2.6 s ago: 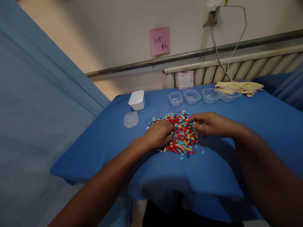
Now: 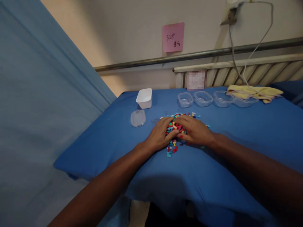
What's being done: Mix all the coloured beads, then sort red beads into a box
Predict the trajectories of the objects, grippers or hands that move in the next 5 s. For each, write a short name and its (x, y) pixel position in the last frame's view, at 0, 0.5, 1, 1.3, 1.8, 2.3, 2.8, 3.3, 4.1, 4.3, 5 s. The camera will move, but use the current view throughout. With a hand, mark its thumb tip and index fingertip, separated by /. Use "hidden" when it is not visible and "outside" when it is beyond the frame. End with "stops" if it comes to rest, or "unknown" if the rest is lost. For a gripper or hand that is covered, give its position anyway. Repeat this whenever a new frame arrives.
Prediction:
pile of coloured beads: (176, 132) (185, 129) (182, 140) (187, 131) (181, 132) (180, 131) (180, 133) (180, 131) (183, 126) (181, 131) (179, 135)
left hand: (178, 132)/(176, 120) (181, 108)/(182, 110) (178, 114)/(183, 115) (180, 122)/(178, 115) (174, 107)/(180, 113) (170, 102)/(180, 109) (185, 146)/(181, 118) (178, 143)/(175, 118) (180, 126)/(181, 107) (176, 126)/(178, 109) (173, 115)/(174, 115)
right hand: (176, 134)/(171, 124) (181, 116)/(179, 111) (181, 131)/(176, 123) (199, 115)/(197, 116) (182, 103)/(175, 113) (185, 100)/(174, 105) (187, 133)/(178, 117) (186, 141)/(180, 122) (184, 125)/(181, 111) (182, 126)/(178, 112) (187, 127)/(175, 112)

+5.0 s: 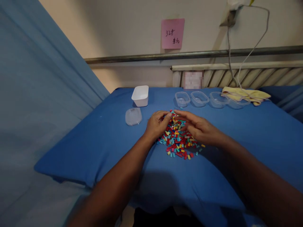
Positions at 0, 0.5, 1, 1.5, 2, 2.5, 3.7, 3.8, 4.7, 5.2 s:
pile of coloured beads: (177, 136) (177, 131) (177, 131) (178, 139) (177, 129) (183, 131) (174, 126) (173, 125) (176, 131) (172, 131)
left hand: (171, 115)/(172, 115) (197, 153)/(195, 129) (190, 141)/(189, 128) (169, 117)/(168, 112) (198, 149)/(191, 123) (179, 129)/(173, 114) (205, 162)/(206, 154) (204, 153)/(200, 148) (180, 135)/(175, 119) (165, 117)/(163, 113)
right hand: (186, 127)/(174, 112) (183, 110)/(181, 113) (178, 105)/(172, 107) (168, 124)/(160, 122) (193, 124)/(185, 115) unknown

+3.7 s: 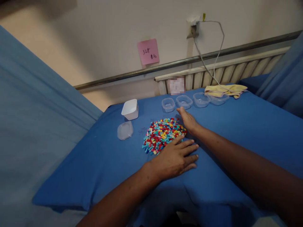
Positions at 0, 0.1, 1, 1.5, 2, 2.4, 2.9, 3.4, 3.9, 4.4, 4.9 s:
pile of coloured beads: (163, 134) (162, 133) (165, 138) (162, 139) (169, 138) (158, 133) (168, 136) (159, 131) (155, 132) (158, 131) (158, 131)
left hand: (194, 164)/(195, 156) (192, 155)/(190, 151) (168, 142)/(163, 127) (152, 127)/(153, 123) (171, 132)/(170, 123) (186, 139)/(182, 127) (171, 132)/(167, 122) (181, 140)/(181, 128) (186, 144)/(188, 134) (160, 130)/(155, 140) (139, 118)/(141, 128)
right hand: (182, 107)/(174, 110) (179, 107)/(171, 111) (166, 130)/(163, 123) (164, 132)/(163, 123) (187, 115)/(182, 116) (189, 115)/(184, 118) (192, 112)/(190, 106) (190, 117)/(186, 110) (190, 120)/(187, 114) (184, 123)/(190, 127) (199, 101)/(203, 97)

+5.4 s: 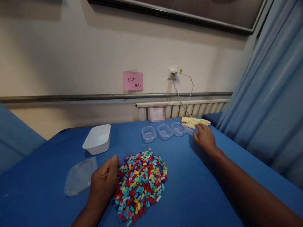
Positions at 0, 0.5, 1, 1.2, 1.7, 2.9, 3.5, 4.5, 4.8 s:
pile of coloured beads: (140, 182) (140, 182) (148, 185) (152, 186) stops
clear plastic box: (191, 129) (194, 142) (191, 151) stops
red bead: hidden hidden hidden hidden hidden (189, 141) hidden (193, 153) (193, 153)
left hand: (117, 158)/(119, 169) (130, 164)/(133, 156) (154, 173)/(152, 158) (134, 167)/(138, 157) (142, 173)/(146, 162) (145, 175)/(151, 167) (142, 172)/(147, 163) stops
right hand: (193, 133)/(193, 126) (199, 150)/(197, 149) (173, 167)/(167, 166) (159, 168)/(155, 167) (165, 167)/(159, 163) (190, 142)/(186, 140) (181, 154)/(179, 144) (153, 176)/(150, 178) (156, 169)/(154, 170)

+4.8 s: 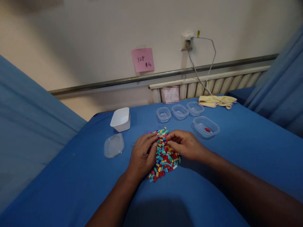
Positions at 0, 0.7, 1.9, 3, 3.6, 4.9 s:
pile of coloured beads: (164, 156) (158, 144) (155, 144) (157, 155) stops
left hand: (156, 144)/(160, 138) (175, 166)/(182, 152) (174, 170)/(172, 148) (184, 205)/(186, 171) (199, 220)/(198, 186) outside/(218, 226)
right hand: (169, 142)/(167, 142) (207, 122)/(206, 123) (172, 182)/(169, 146) (186, 163)/(182, 166) (189, 157)/(183, 157) (191, 154)/(189, 158)

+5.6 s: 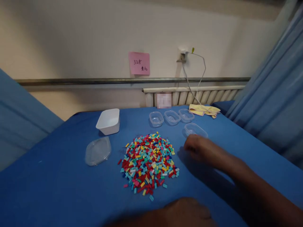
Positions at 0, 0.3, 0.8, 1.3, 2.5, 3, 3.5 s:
right hand: (193, 149)/(188, 152) (190, 140)/(186, 140) (182, 176)/(178, 173) (178, 172)/(177, 174) (178, 174)/(175, 174) (169, 170)/(167, 175) unknown

